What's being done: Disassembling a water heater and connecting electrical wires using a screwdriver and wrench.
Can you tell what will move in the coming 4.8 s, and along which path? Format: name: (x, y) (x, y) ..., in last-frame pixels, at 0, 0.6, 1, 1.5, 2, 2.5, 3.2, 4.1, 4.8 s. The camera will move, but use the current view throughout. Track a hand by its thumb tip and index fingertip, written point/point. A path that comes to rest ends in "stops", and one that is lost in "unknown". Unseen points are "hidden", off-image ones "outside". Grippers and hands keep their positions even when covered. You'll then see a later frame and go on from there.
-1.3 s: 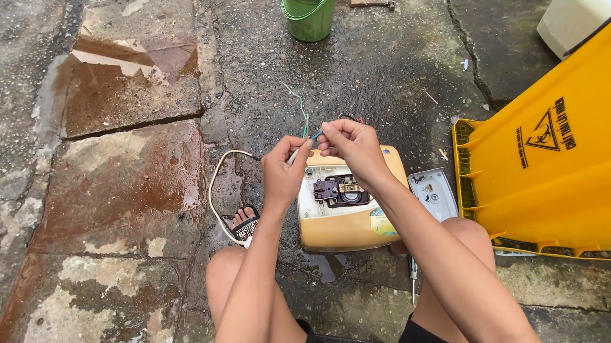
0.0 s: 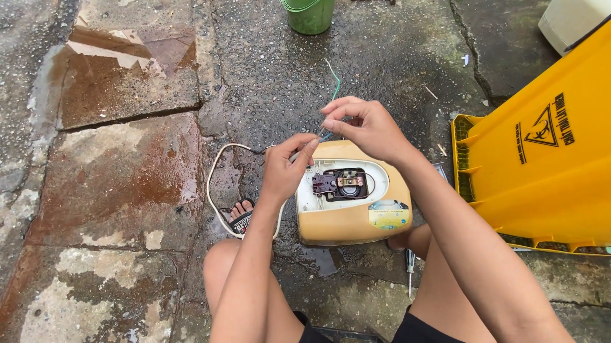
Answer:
white power cord with green ground wire: (304, 151) (304, 147) (310, 134) (302, 139) (306, 143) (314, 148) (310, 178) (335, 169) (321, 161)
left hand: (315, 141)/(322, 143) (311, 139)/(316, 145) (310, 137)/(312, 147) (304, 129)/(309, 136) (310, 137)/(307, 122) (309, 149)/(318, 145) (302, 174)/(313, 182) (331, 168)/(336, 173) (316, 163)/(325, 168)
right hand: (328, 126)/(324, 124) (325, 132)/(325, 125) (320, 126)/(319, 122) (334, 113)/(334, 102) (322, 127)/(322, 119) (334, 104)/(332, 88) (417, 89)/(414, 81) (431, 83)/(424, 79) (369, 122)/(364, 112)

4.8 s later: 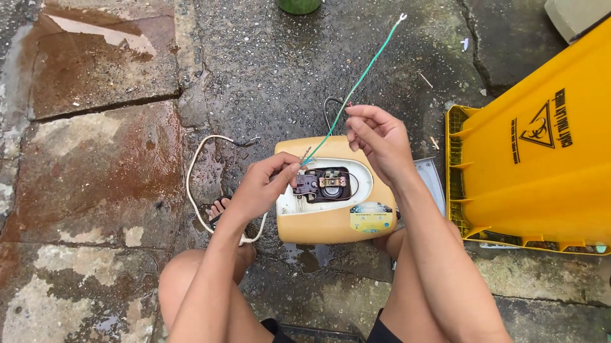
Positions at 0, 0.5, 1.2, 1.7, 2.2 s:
white power cord with green ground wire: (301, 165) (314, 154) (317, 147) (313, 152) (324, 144)
left hand: (295, 167)/(305, 172) (315, 156)/(321, 157) (318, 150)/(324, 149) (316, 153)/(317, 155) (322, 144)/(329, 150)
right hand: (354, 121)/(350, 109) (334, 133)/(332, 126) (333, 124)/(327, 132) (352, 114)/(345, 109) (348, 117)/(339, 113)

